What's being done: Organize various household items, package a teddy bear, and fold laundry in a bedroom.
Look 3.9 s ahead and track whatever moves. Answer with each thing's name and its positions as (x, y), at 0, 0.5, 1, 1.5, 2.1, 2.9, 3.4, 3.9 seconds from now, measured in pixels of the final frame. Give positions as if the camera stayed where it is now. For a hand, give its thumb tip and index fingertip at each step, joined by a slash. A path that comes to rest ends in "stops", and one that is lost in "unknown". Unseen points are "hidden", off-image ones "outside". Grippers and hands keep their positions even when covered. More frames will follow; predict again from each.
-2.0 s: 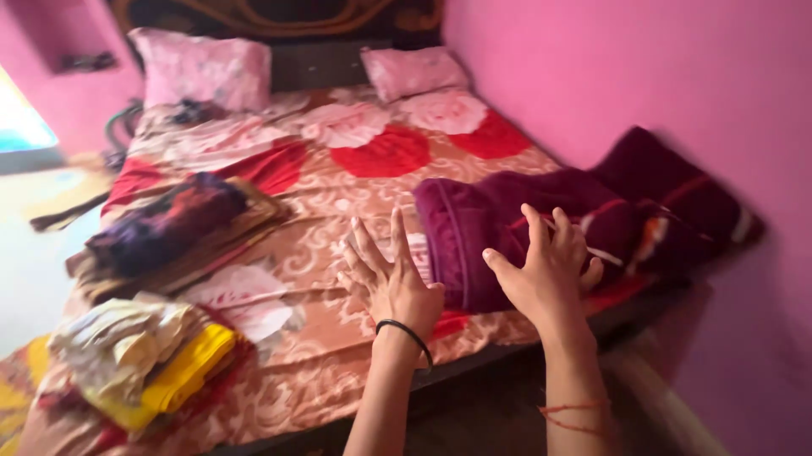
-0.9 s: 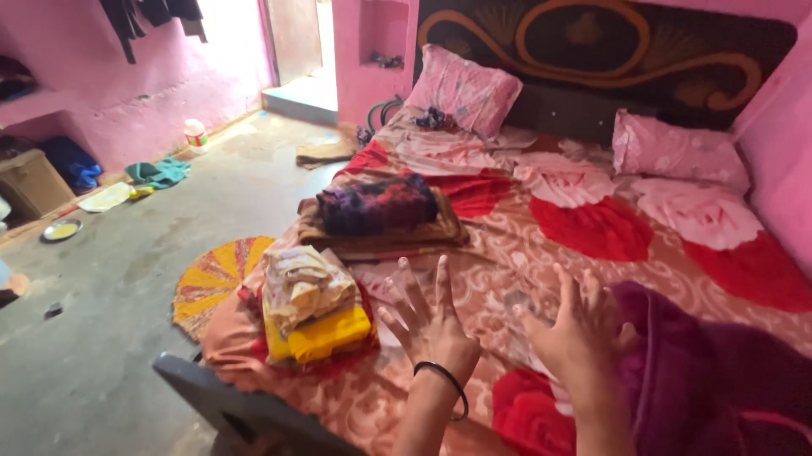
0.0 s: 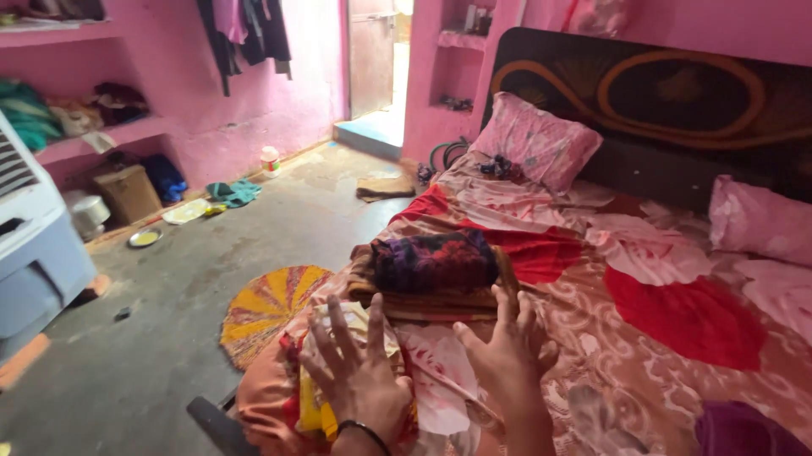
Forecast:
stack of cream and yellow clothes: (349, 345) (349, 345) (349, 345) (349, 345) (353, 395) (339, 417) (324, 405) (314, 410)
left hand: (404, 380)/(376, 292) (392, 371)/(361, 286) (325, 357)/(316, 276) (319, 351)/(314, 281) (335, 351)/(303, 357) (325, 394)/(297, 396) (305, 397)/(307, 389) (277, 409)/(255, 384)
right hand: (458, 326)/(504, 283) (428, 311)/(471, 269) (393, 310)/(446, 277) (389, 327)/(436, 298) (383, 348)/(409, 356) (380, 359)/(391, 384) (364, 348)/(359, 372) (355, 389)/(362, 376)

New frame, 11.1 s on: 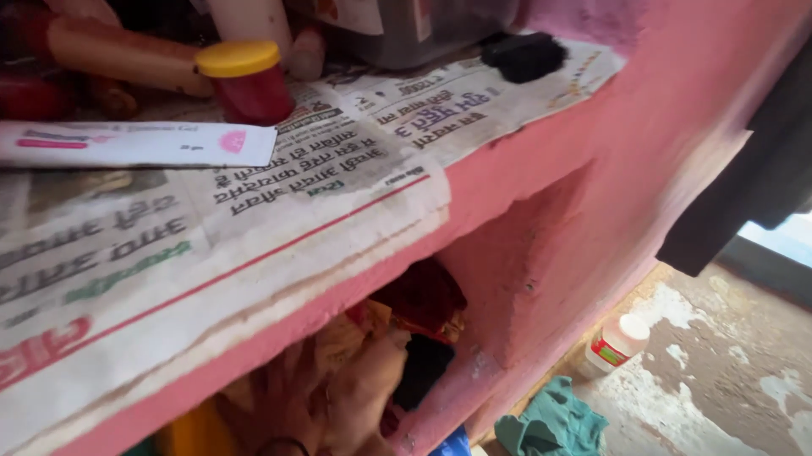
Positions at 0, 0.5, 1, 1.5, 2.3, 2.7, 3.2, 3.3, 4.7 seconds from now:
stack of cream and yellow clothes: (332, 374) (318, 434) stops

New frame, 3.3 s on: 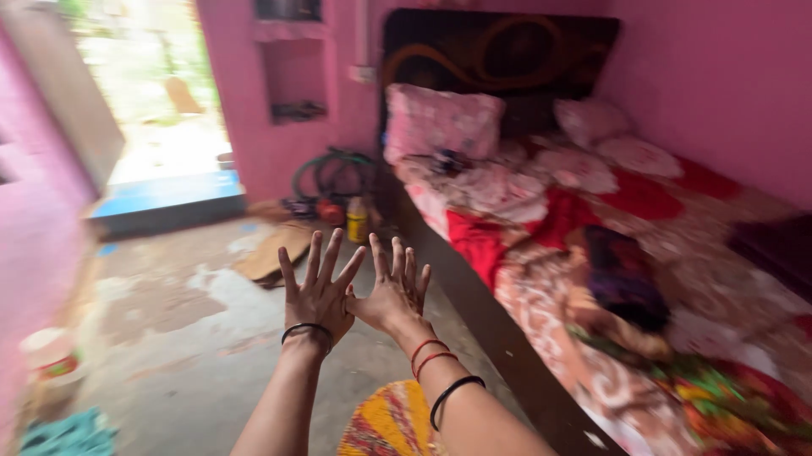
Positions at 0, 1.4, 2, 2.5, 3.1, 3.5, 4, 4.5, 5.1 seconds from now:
red, green and yellow floral cloth: (723, 405) (723, 405) (723, 405) outside (774, 433) (773, 368) (691, 289) (564, 216) (422, 190)
left hand: (345, 290)/(361, 248) (690, 332)/(720, 303) (740, 396)/(735, 362) (743, 443)/(717, 392) (766, 399)/(735, 392) (732, 335)/(685, 344) (655, 267)/(656, 277) (524, 217)/(529, 220) (378, 229)/(385, 225)
right hand: (346, 297)/(375, 234) (683, 334)/(750, 317) outside outside outside/(810, 432) outside (742, 305)/(720, 289) (605, 233)/(591, 218) (511, 177)/(467, 152)

